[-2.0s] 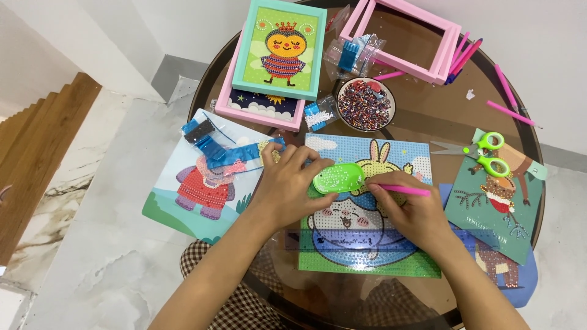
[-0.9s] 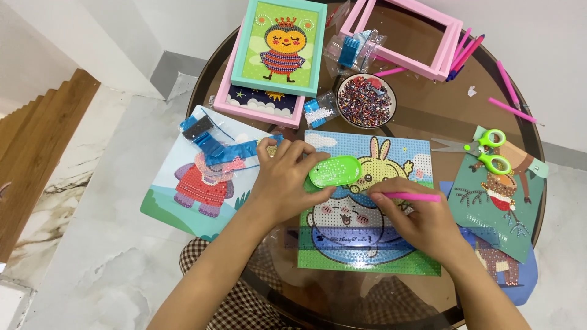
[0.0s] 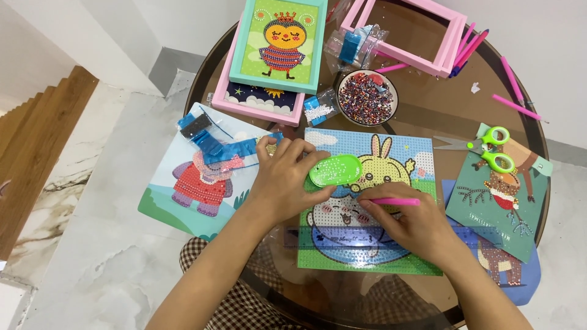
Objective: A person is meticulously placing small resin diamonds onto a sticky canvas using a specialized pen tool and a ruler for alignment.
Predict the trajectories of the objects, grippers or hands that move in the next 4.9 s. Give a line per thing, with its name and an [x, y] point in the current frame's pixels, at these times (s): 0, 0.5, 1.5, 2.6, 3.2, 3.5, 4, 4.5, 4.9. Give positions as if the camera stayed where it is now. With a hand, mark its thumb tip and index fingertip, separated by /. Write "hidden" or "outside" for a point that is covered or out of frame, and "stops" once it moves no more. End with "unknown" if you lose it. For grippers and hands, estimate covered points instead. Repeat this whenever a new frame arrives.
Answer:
pink diamond applicator pen: [389, 201] [465, 166] [488, 244] [407, 191] [385, 176] [385, 177] [392, 170] [406, 197] [387, 195]
transparent blue ruler: [391, 237] [391, 237] [386, 220] [391, 241] stops
left hand: [332, 185]/[326, 157] [331, 187]/[324, 156] [289, 234]/[296, 216] [339, 190]/[334, 143] [335, 185]/[332, 155] [335, 186]/[332, 155] [334, 186]/[330, 157] [335, 185]/[328, 154] [334, 179]/[323, 151]
right hand: [366, 205]/[359, 200] [423, 160]/[415, 158] [469, 241]/[469, 246] [391, 190]/[384, 176] [368, 170]/[360, 175] [368, 170]/[362, 177] [382, 165]/[373, 174] [388, 191]/[374, 196] [372, 192]/[364, 202]

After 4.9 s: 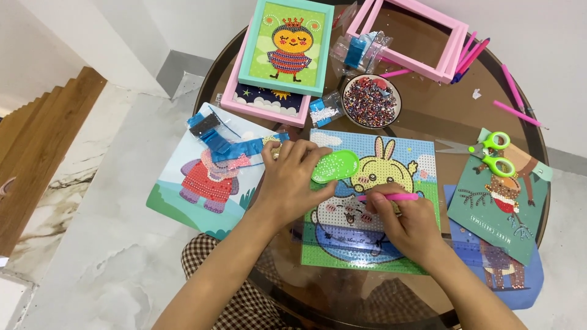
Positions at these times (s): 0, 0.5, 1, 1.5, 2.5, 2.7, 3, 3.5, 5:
pink diamond applicator pen: [390, 197] [389, 194] [387, 194] [567, 228] [471, 236] [483, 267] [535, 274] [395, 167] [390, 174]
transparent blue ruler: [393, 244] [393, 244] [393, 244] [393, 244] [381, 222] [388, 256] [398, 260] stops
left hand: [338, 181]/[328, 153] [337, 181]/[328, 153] [336, 181]/[328, 153] [328, 176]/[325, 141] [296, 214]/[286, 199] [297, 257]/[283, 240] [298, 243]/[273, 209] [328, 190]/[318, 142] [332, 191]/[328, 161]
right hand: [375, 194]/[367, 204] [378, 190]/[370, 205] [373, 193]/[368, 203] [555, 211]/[515, 210] [466, 243]/[446, 222] [473, 275]/[465, 268] [520, 270]/[492, 255] [378, 171]/[373, 167] [375, 171]/[366, 172]

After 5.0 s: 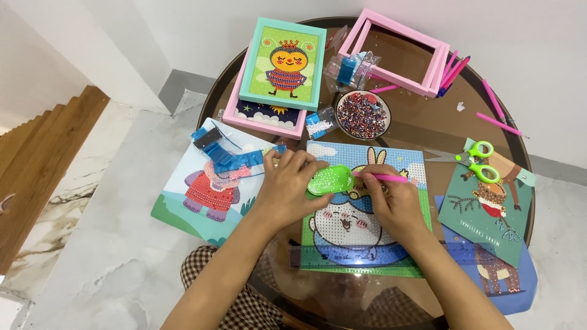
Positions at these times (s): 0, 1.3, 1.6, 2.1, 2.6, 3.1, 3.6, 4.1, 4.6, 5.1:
green plastic bead tray: [330, 180] [326, 173] [327, 174] [324, 175] [321, 174] [321, 174] [321, 174] [322, 172] [346, 182] [347, 182]
pink diamond applicator pen: [382, 177] [382, 211] [381, 211] [513, 238] [474, 261] [457, 222] [480, 259] [441, 194] [395, 182] [390, 182]
transparent blue ruler: [393, 255] [393, 255] [393, 255] [393, 255] [385, 260] [385, 218] [387, 253] [392, 252] stops
left hand: [329, 194]/[325, 166] [329, 189]/[319, 159] [330, 189]/[319, 161] [327, 192]/[320, 158] [309, 252]/[302, 244] [303, 200]/[290, 197] [314, 240]/[293, 223] [326, 189]/[311, 156] [344, 198]/[342, 167] [346, 197]/[343, 168]
right hand: [368, 174]/[360, 176] [368, 211]/[359, 207] [365, 212]/[355, 208] [492, 231]/[482, 235] [452, 275]/[454, 271] [444, 234]/[448, 239] [462, 275]/[455, 268] [423, 197]/[404, 186] [377, 181]/[372, 176] [373, 181]/[368, 181]

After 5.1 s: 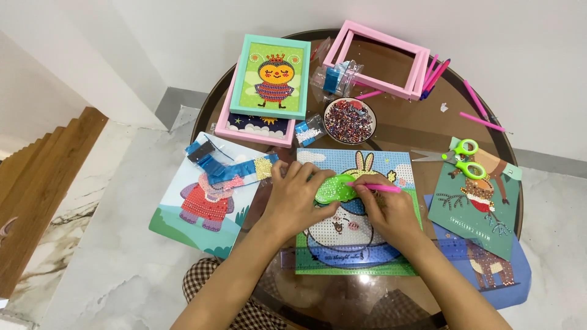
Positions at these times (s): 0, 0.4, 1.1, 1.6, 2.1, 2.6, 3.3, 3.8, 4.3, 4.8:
green plastic bead tray: [336, 189] [335, 187] [326, 176] [324, 175] [324, 173] [319, 175] stops
pink diamond applicator pen: [376, 187] [382, 180] [378, 207] [373, 205] [370, 203] [559, 222] [563, 327] [535, 308] [462, 237] [480, 262]
transparent blue ruler: [382, 253] [382, 253] [382, 253] [382, 253] [382, 253] [382, 253] [382, 253] [382, 253] [375, 222] [375, 250]
blue reindeer picture card: [486, 262] [486, 262] [486, 262] [486, 262] [486, 262] [486, 262] [492, 273] [474, 259] [470, 255] [470, 255]
left hand: [335, 203]/[331, 175] [333, 203]/[329, 174] [327, 192]/[321, 163] [325, 189]/[317, 162] [324, 188]/[317, 161] [324, 187]/[316, 158] [293, 213]/[292, 196] [298, 271]/[305, 243] [283, 241]/[292, 216] [286, 270]/[289, 249]
right hand: [360, 187]/[355, 186] [368, 181]/[362, 182] [360, 209]/[354, 210] [358, 208]/[352, 209] [353, 207]/[349, 208] [546, 209]/[516, 207] [522, 321]/[537, 313] [523, 303]/[507, 287] [461, 242]/[443, 223] [473, 266]/[459, 257]

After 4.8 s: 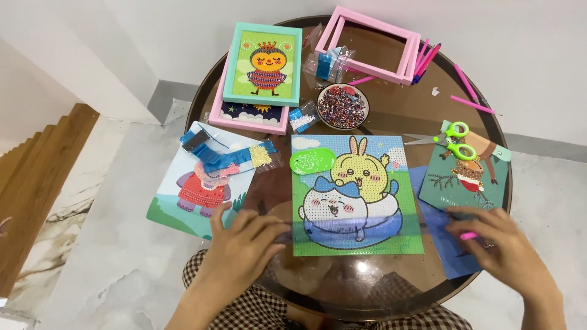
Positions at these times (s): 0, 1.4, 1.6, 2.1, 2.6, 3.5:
green plastic bead tray: [313, 160] [322, 168] [322, 168] [322, 169] [321, 168] [313, 159]
pink diamond applicator pen: [470, 236] [369, 172] [361, 174] [367, 168] [371, 165] [360, 188]
left hand: [283, 249]/[286, 229] [320, 184]/[312, 158] [319, 183]/[312, 158] [318, 182]/[313, 157] [318, 184]/[312, 158] [314, 175]/[304, 151]
right hand: [463, 240]/[449, 232] [350, 172]/[346, 169] [347, 174]/[341, 170] [352, 167]/[348, 166] [355, 165]/[351, 164] [346, 189]/[340, 193]

